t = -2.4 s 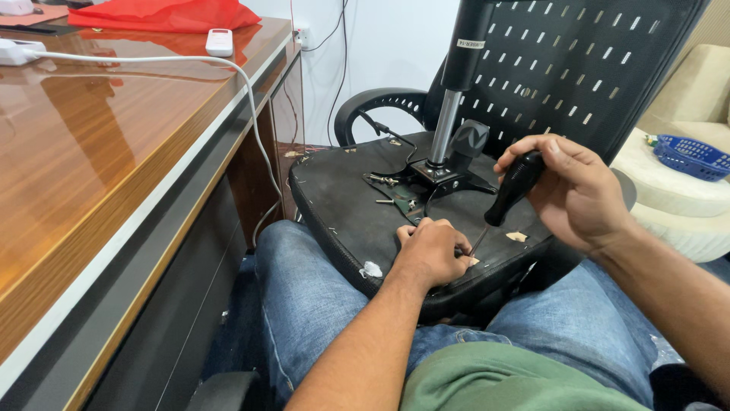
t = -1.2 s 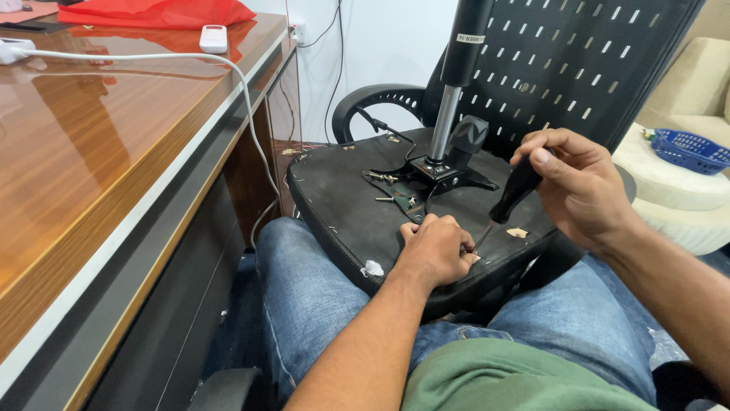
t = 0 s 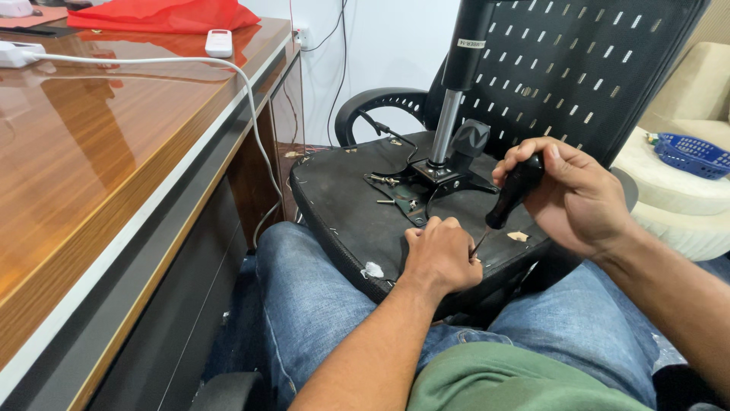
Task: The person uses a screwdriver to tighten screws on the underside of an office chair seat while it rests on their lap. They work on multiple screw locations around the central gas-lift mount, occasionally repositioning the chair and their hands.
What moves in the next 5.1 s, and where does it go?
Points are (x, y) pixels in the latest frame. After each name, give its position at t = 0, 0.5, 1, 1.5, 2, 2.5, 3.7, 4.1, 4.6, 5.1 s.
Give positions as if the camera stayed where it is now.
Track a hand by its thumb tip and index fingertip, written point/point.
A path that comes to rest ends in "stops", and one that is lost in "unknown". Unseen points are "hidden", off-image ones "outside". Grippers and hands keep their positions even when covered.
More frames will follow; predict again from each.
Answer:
left hand: (472, 263)/(468, 260) (471, 262)/(469, 261) (475, 264)/(468, 262) (473, 262)/(466, 261) (474, 262)/(470, 260) (475, 257)/(481, 252) stops
right hand: (552, 142)/(524, 154) (527, 165)/(511, 152) (524, 169)/(516, 150) (524, 174)/(517, 154) (527, 168)/(521, 153) (548, 145)/(527, 153) (535, 161)/(522, 156) (549, 144)/(524, 153) (541, 157)/(522, 164) (523, 178)/(503, 175)

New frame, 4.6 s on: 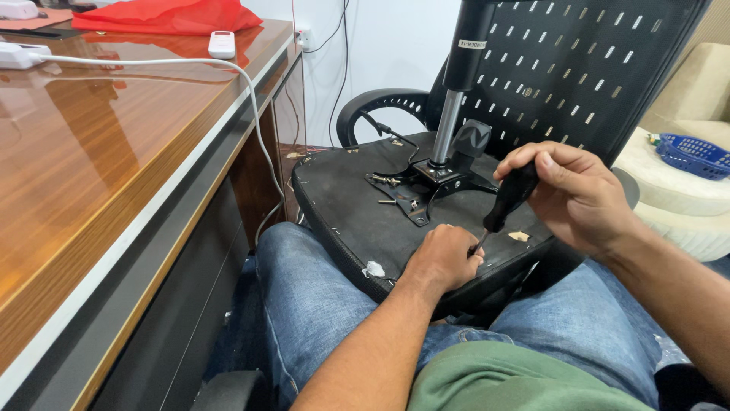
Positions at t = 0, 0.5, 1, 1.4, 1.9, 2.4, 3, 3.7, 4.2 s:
right hand: (541, 157)/(522, 164) (523, 178)/(504, 175) (517, 187)/(503, 184) (526, 181)/(518, 182) (524, 178)/(514, 183) (526, 176)/(519, 176) (515, 185)/(514, 174) (548, 183)/(531, 183) (550, 164)/(527, 165)

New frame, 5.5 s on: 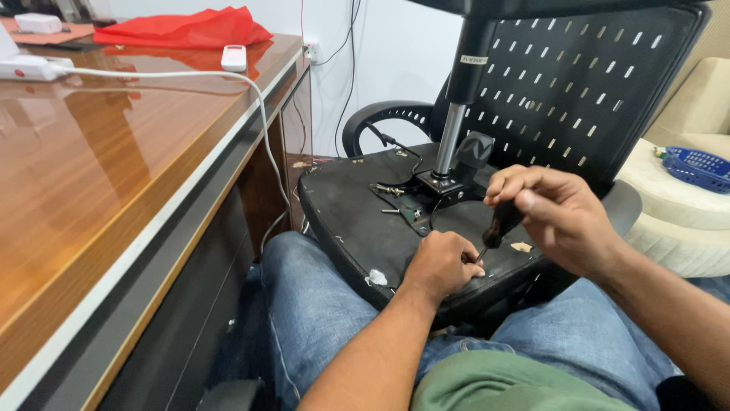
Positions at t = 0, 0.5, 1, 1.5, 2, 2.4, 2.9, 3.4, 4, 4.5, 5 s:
black-handled screwdriver: (500, 225) (496, 224) (502, 221) (506, 222) (506, 216) stops
right hand: (522, 200)/(508, 196) (520, 194)/(498, 197) (534, 184)/(518, 190) (542, 169)/(517, 187) (539, 172)/(517, 179) (521, 191)/(509, 178) (526, 184)/(513, 174) (526, 190)/(515, 177) (526, 193)/(516, 177) (526, 185)/(517, 170) (530, 186)/(520, 172)

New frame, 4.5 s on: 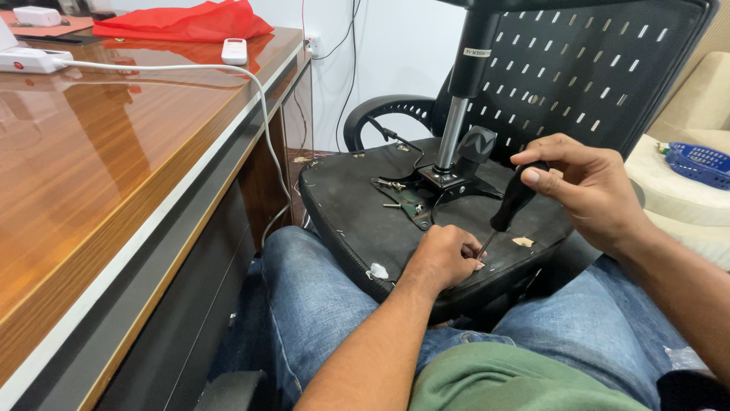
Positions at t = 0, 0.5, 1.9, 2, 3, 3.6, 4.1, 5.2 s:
black-handled screwdriver: (510, 207) (510, 208) (506, 215) (505, 217) (505, 209) (542, 186) (526, 199) (526, 201)
left hand: (479, 267)/(483, 253) (480, 268)/(481, 254) (479, 268)/(482, 255) (479, 266)/(482, 255) (477, 265)/(481, 260) (474, 269)/(472, 264) (476, 265)/(474, 262) (423, 211)/(419, 209)
right hand: (528, 179)/(518, 164) (531, 179)/(521, 166) (538, 187)/(522, 175) (526, 198)/(515, 182) (520, 191)/(509, 165) (569, 148)/(561, 127) (547, 164)/(537, 145) (548, 164)/(539, 146)

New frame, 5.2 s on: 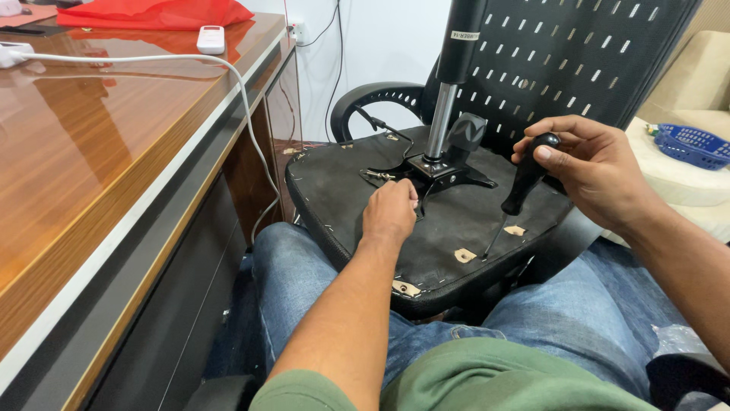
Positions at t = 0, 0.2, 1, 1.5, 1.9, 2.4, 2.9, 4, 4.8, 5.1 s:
black-handled screwdriver: (519, 191) (521, 189) (525, 191) (546, 156) (562, 140) (545, 131) (534, 126) (524, 131) (519, 131) (530, 135)
black office chair: (433, 166) (433, 166) (433, 169) (431, 157) (436, 148) (436, 148) (437, 155) (435, 164) stops
left hand: (415, 203)/(411, 200) (409, 204)/(409, 197) (373, 238)/(350, 213) (365, 207)/(344, 190) (451, 177)/(450, 173) (501, 187)/(493, 153) (493, 196)/(491, 177) (493, 204)/(489, 174) (492, 201)/(488, 167) (493, 193)/(492, 188)
right hand: (541, 152)/(532, 133) (543, 151)/(534, 131) (546, 151)/(534, 131) (572, 121)/(577, 92) (586, 105)/(594, 85) (564, 101)/(573, 84) (541, 103)/(549, 85) (527, 108)/(533, 92) (533, 111)/(528, 97) (540, 105)/(542, 103)

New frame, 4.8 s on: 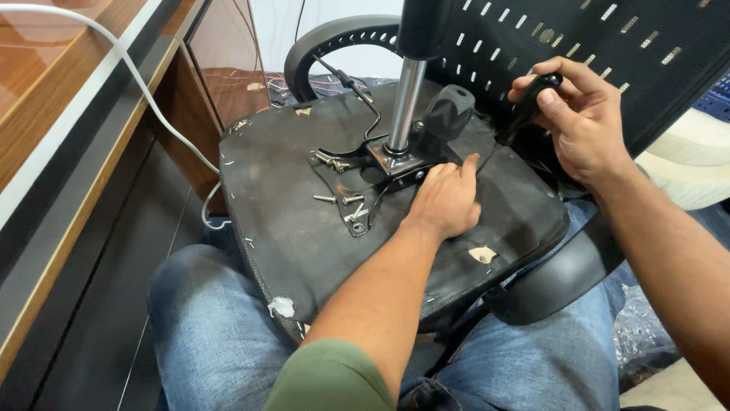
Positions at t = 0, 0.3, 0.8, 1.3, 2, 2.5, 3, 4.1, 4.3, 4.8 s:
black-handled screwdriver: (516, 121) (532, 122) (527, 118) (528, 121) (530, 119) (528, 114) (527, 113) (533, 123) (533, 119) (529, 116)
left hand: (472, 203)/(472, 156) (476, 186)/(476, 178) (479, 173)/(479, 173) (475, 177)/(476, 168) (478, 171)/(479, 169) (478, 178)/(478, 168) (477, 181)/(477, 169) (481, 191)/(478, 166) (483, 192)/(478, 166) (478, 180)/(478, 167)
right hand: (540, 93)/(536, 70) (553, 79)/(555, 74) (577, 71)/(560, 68) (562, 62)/(558, 61) (555, 79)/(558, 73) (580, 64)/(560, 68) (579, 64)/(561, 75) (590, 64)/(570, 87) (588, 65)/(571, 76) (592, 59)/(561, 68)

